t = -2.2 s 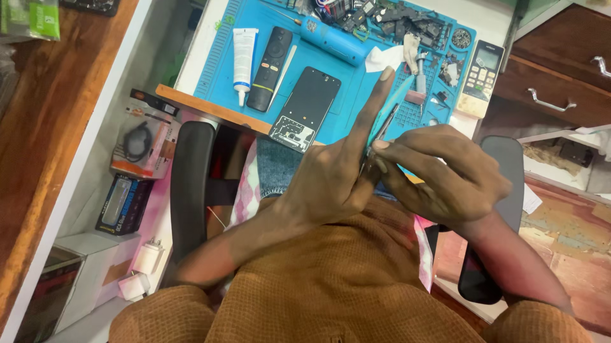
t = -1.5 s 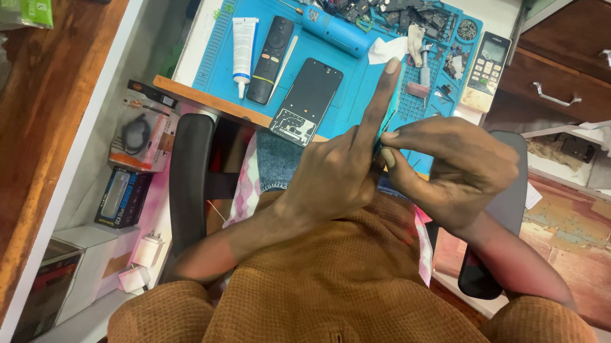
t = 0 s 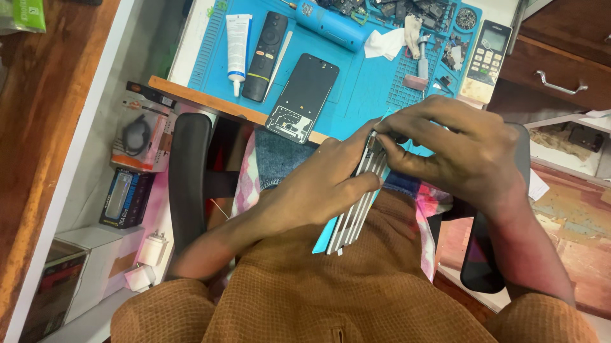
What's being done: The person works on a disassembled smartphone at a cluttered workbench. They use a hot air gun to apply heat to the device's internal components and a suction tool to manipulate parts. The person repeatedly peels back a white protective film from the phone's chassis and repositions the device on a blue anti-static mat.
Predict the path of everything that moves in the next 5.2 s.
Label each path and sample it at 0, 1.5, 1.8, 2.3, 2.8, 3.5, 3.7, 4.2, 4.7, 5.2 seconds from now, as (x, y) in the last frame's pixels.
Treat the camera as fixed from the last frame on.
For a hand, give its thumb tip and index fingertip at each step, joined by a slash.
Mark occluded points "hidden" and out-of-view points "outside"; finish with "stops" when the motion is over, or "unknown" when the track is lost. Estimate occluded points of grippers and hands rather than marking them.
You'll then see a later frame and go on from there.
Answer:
phone screen panel with white stripes: (361, 195) (344, 130) (350, 148) (387, 159) (373, 160) (368, 154) (365, 152) (363, 151) stops
teal VARNI foam sleeve: (351, 195) (344, 103) (352, 116) (376, 121) (372, 127) (370, 122) (369, 122) (367, 122) (365, 120) (362, 120)
left hand: (376, 178)/(383, 114) (363, 158)/(348, 88) (366, 165)/(378, 118) (339, 125)/(333, 106) (346, 105)/(333, 89) (339, 95)/(337, 75) (340, 95)/(338, 76) (337, 95)/(333, 81) stops
right hand: (383, 130)/(385, 122) (416, 129)/(425, 105) (372, 164)/(366, 108) (403, 169)/(403, 133) (378, 176)/(393, 138) (381, 166)/(389, 128) (380, 162)/(386, 125) (377, 162)/(381, 128) (377, 159)/(374, 130) (373, 155)/(369, 127)

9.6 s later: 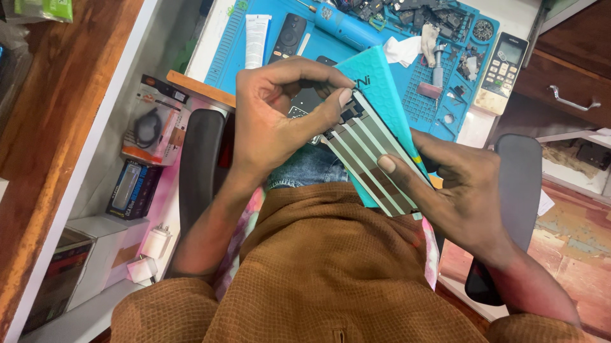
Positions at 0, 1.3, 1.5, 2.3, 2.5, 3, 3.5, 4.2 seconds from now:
phone screen panel with white stripes: (374, 154) (379, 146) (379, 147) (379, 146) (376, 147) (389, 106) (378, 120) (312, 78)
teal VARNI foam sleeve: (376, 127) (379, 119) (379, 121) (380, 120) (376, 120) (393, 87) (376, 98) (302, 60)
white protective film strip: hidden hidden hidden hidden hidden (401, 106) (405, 101) (403, 138)
left hand: (345, 95)/(346, 83) (357, 104)/(359, 87) (354, 102)/(360, 83) (365, 98)/(359, 86) (355, 90)/(355, 85) (443, 193)/(434, 187) (383, 109)/(383, 91) (310, 61)/(323, 41)
right hand: (387, 161)/(386, 128) (389, 157)/(397, 120) (390, 159)/(397, 122) (385, 157)/(396, 118) (384, 157)/(392, 119) (403, 124)/(408, 104) (400, 120)/(432, 63) (424, 142)/(426, 136)

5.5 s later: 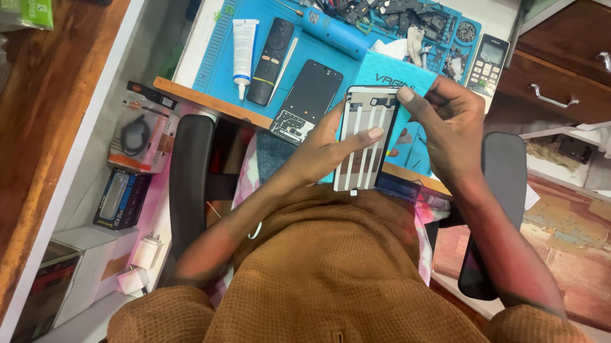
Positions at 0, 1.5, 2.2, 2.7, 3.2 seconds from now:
phone screen panel with white stripes: (366, 138) (339, 155) stops
teal VARNI foam sleeve: (377, 116) (349, 136) stops
left hand: (378, 130)/(382, 101) (358, 134)/(369, 115) (357, 132)/(370, 119) stops
right hand: (405, 95)/(401, 87) (376, 124)/(379, 115) (381, 123)/(379, 114) (378, 124)/(378, 114) (379, 125)/(381, 119)

